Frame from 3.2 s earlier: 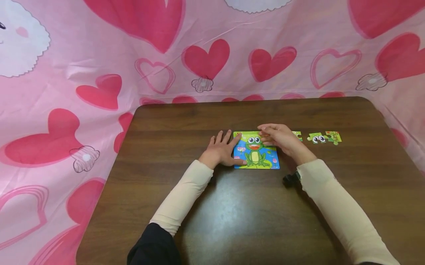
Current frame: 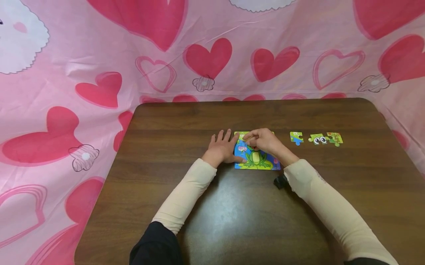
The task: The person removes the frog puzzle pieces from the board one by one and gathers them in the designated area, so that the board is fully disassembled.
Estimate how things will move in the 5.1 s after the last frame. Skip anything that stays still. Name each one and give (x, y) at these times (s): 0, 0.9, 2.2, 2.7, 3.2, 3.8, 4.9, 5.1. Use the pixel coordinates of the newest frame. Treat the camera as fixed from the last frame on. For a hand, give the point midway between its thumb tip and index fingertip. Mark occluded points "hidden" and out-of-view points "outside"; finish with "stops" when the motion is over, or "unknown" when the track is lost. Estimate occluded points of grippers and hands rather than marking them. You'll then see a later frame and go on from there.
blue puzzle piece with pink lotus: (243, 148) (252, 134) (296, 136) (304, 138) (300, 144) (300, 150) (304, 153) (304, 153)
right hand: (246, 141) (254, 126) (302, 128) (312, 131) (307, 137) (304, 143) (314, 143) (315, 141)

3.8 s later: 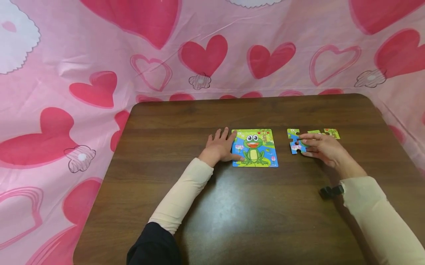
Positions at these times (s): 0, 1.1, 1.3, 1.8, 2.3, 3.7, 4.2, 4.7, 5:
right hand: (301, 139) (311, 140) (312, 138) (303, 130) (277, 126) (256, 136) stops

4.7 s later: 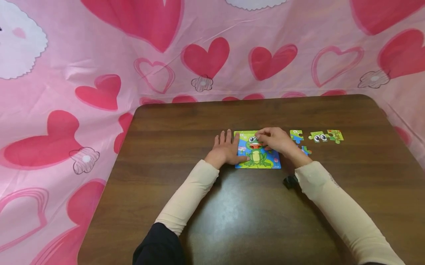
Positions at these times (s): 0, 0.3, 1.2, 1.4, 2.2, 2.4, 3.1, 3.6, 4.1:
frog mouth puzzle piece: (255, 148) (256, 147) (255, 144) (257, 141) (291, 133) (302, 133) (334, 135) (338, 138) (330, 145)
right hand: (257, 136) (256, 137) (258, 135) (260, 132) (293, 123) (306, 123) (339, 126) (344, 129) (337, 137)

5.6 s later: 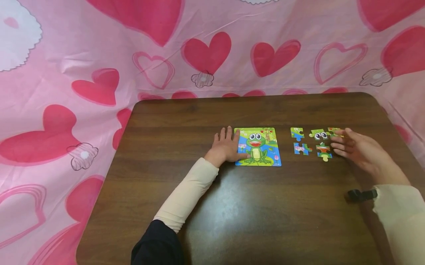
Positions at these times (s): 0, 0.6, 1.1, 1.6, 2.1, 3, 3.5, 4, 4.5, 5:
right hand: (347, 129) (332, 120) (305, 114) (278, 117) (271, 131) (268, 137) (270, 138) (271, 139) (270, 137) (274, 128)

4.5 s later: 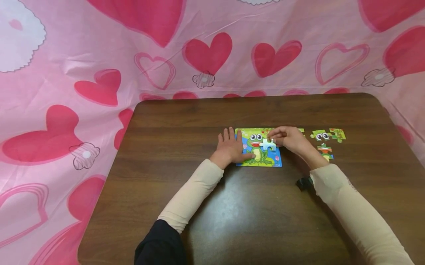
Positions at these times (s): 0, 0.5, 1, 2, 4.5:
blue and green puzzle piece: (269, 145) (273, 140) (286, 136) (354, 134) (350, 153)
right hand: (271, 138) (275, 129) (288, 125) (364, 127) (361, 139)

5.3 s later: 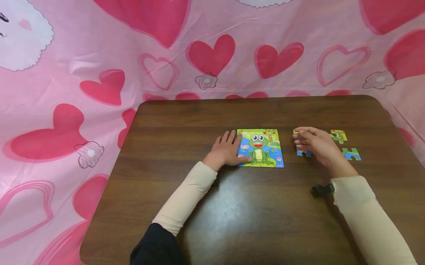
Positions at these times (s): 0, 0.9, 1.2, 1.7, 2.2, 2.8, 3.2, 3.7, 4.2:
lily pad corner puzzle piece: (247, 162) (247, 162) (247, 162) (247, 162) (247, 162) (246, 158) (246, 157) (246, 154) (255, 144)
right hand: (299, 131) (267, 134) (260, 137) (252, 142) (250, 146) (249, 147) (249, 149) (249, 148) (257, 136)

